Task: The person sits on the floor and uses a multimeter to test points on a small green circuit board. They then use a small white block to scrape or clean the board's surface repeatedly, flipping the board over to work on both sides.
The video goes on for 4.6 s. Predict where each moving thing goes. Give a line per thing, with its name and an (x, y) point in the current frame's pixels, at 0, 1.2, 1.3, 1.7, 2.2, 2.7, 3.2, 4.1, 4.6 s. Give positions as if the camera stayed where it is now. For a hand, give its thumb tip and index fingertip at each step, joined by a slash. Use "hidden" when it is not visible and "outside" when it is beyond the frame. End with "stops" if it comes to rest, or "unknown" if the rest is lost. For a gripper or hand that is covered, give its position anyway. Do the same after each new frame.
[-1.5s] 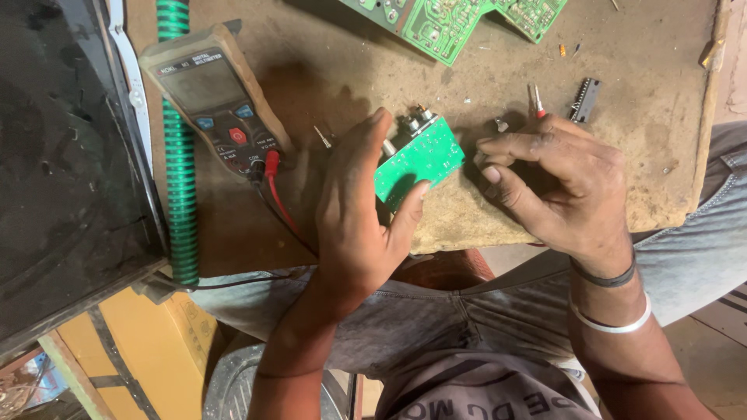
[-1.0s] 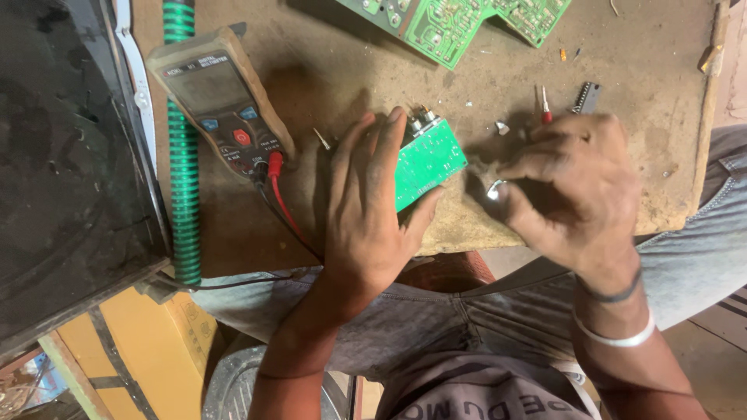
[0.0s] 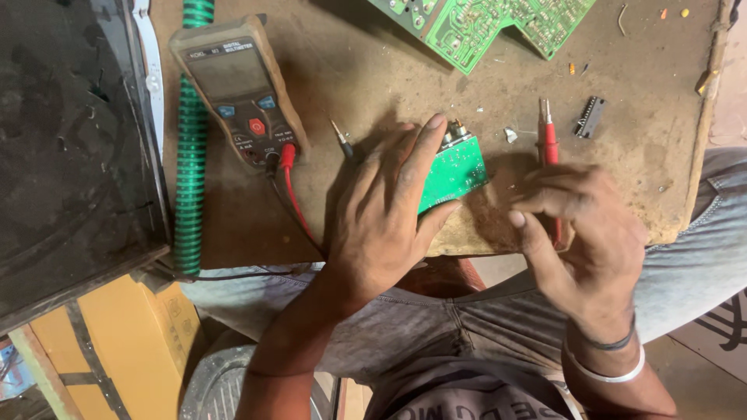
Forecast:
small white scraper piece: hidden (493, 150) (491, 148) (487, 149) (484, 157) (489, 163) (494, 169) (511, 137) (488, 156)
left hand: (455, 204)/(437, 122) (445, 203)/(461, 132) (445, 201)/(460, 131) (444, 199)/(460, 134) (444, 192)/(456, 144) (445, 205)/(463, 148) stops
right hand: (511, 216)/(521, 207) (503, 149)/(507, 142) (503, 149)/(507, 144) (496, 148)/(503, 145) (492, 155)/(500, 151) (503, 149)/(516, 153) (503, 170)/(511, 160) (518, 138)/(527, 135) (500, 161)/(504, 151)

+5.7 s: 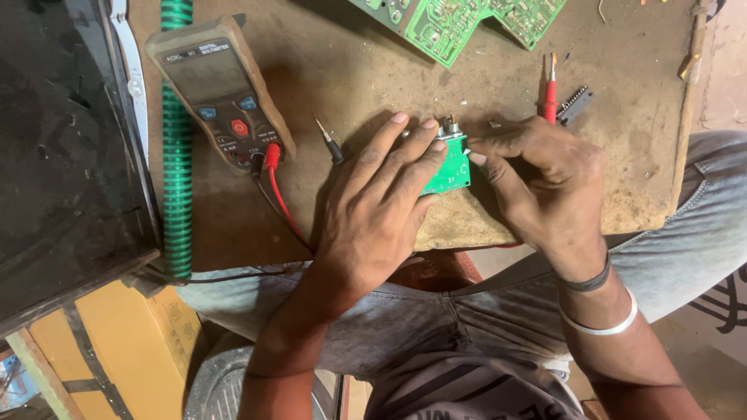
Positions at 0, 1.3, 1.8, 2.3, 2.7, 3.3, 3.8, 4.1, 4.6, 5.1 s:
small white scraper piece: (467, 150) (481, 150) (476, 172) (484, 163) (474, 167) (473, 161) (482, 151) (474, 150) (460, 149) hidden
right hand: (477, 149)/(478, 142) (496, 153)/(500, 148) (485, 177)/(498, 168) (486, 170)/(498, 156) (477, 176)/(486, 156) (480, 172)/(476, 139) (483, 158)/(499, 137) (478, 151)/(473, 140) (478, 147)/(471, 140) (484, 157)/(467, 147)

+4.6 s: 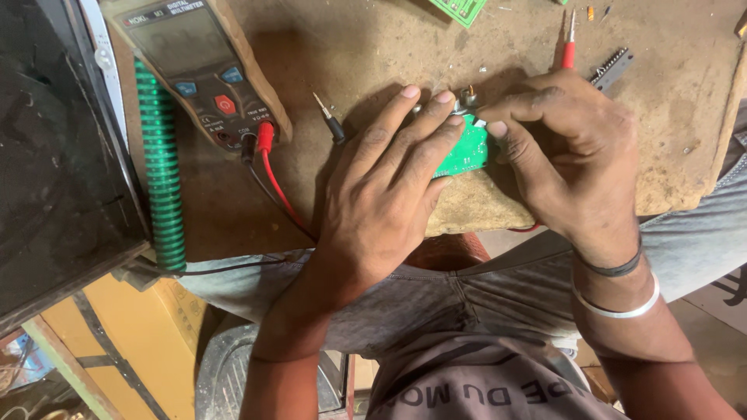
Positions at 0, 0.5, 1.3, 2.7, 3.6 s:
small green circuit board: (448, 147) (446, 147) (450, 147) (455, 125) (452, 128)
left hand: (443, 181)/(458, 120) (443, 179)/(458, 121) (454, 182)/(443, 102) (449, 191)/(431, 113) (430, 170)/(448, 111)
right hand: (501, 120)/(494, 112) (506, 131)/(489, 120) (529, 161)/(522, 159) (485, 130)/(470, 135) (492, 141)/(503, 113)

